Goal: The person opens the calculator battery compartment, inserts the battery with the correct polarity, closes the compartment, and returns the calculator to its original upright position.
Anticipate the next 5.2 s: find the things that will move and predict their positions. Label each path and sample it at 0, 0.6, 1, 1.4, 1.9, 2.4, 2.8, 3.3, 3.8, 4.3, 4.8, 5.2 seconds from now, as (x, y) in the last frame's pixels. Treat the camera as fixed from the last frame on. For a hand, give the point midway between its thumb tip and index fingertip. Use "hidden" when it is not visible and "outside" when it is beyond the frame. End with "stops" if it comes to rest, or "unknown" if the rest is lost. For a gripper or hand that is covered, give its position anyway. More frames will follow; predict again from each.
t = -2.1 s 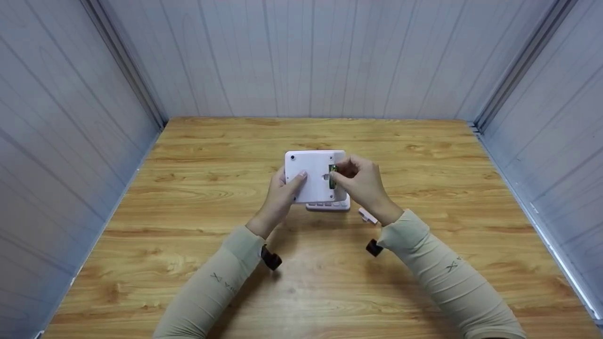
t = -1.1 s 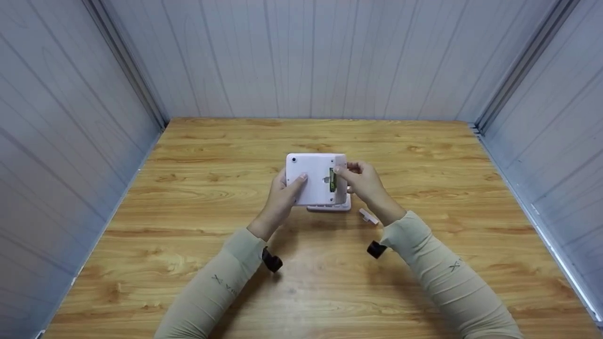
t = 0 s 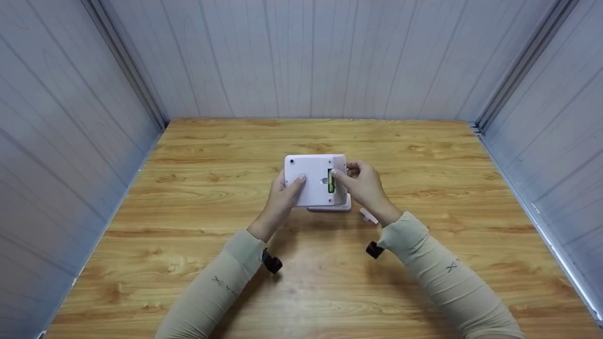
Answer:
pink battery cover: (368, 217) (368, 217) (368, 217) (368, 217) (368, 217) (366, 214) (367, 212) (365, 207) (361, 193) (357, 184) (355, 179) (348, 174)
right hand: (335, 169) (342, 169) (350, 179) (357, 192) (361, 204) (363, 216) (361, 218) (360, 212) (355, 195) (351, 185) (348, 178) (340, 175)

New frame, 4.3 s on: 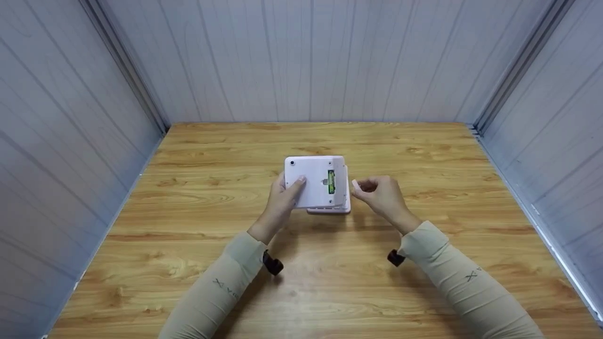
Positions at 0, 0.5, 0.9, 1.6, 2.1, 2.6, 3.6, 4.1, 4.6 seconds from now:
pink battery cover: (356, 186) (353, 181) (347, 177) (336, 178) (333, 179) (330, 181) (330, 181) (331, 186) (331, 188)
right hand: (350, 187) (347, 181) (339, 177) (330, 178) (328, 177) (328, 179) (333, 174) (332, 178) (332, 179)

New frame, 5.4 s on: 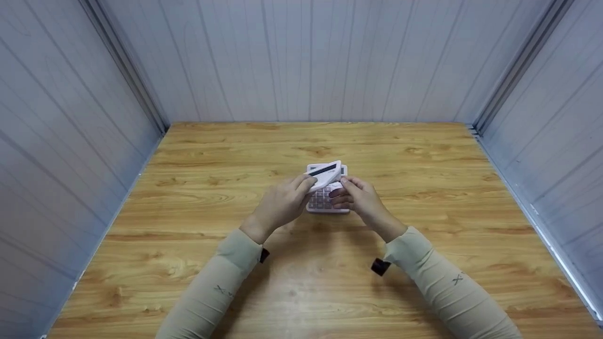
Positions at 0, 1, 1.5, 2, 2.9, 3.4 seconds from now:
pink calculator: (321, 177) (320, 186) (317, 184) (307, 184) (281, 180) (276, 182)
left hand: (311, 184) (313, 190) (298, 189) (289, 196) (263, 194) (258, 197)
right hand: (334, 180) (334, 182) (334, 180) (325, 179) (299, 178) (293, 181)

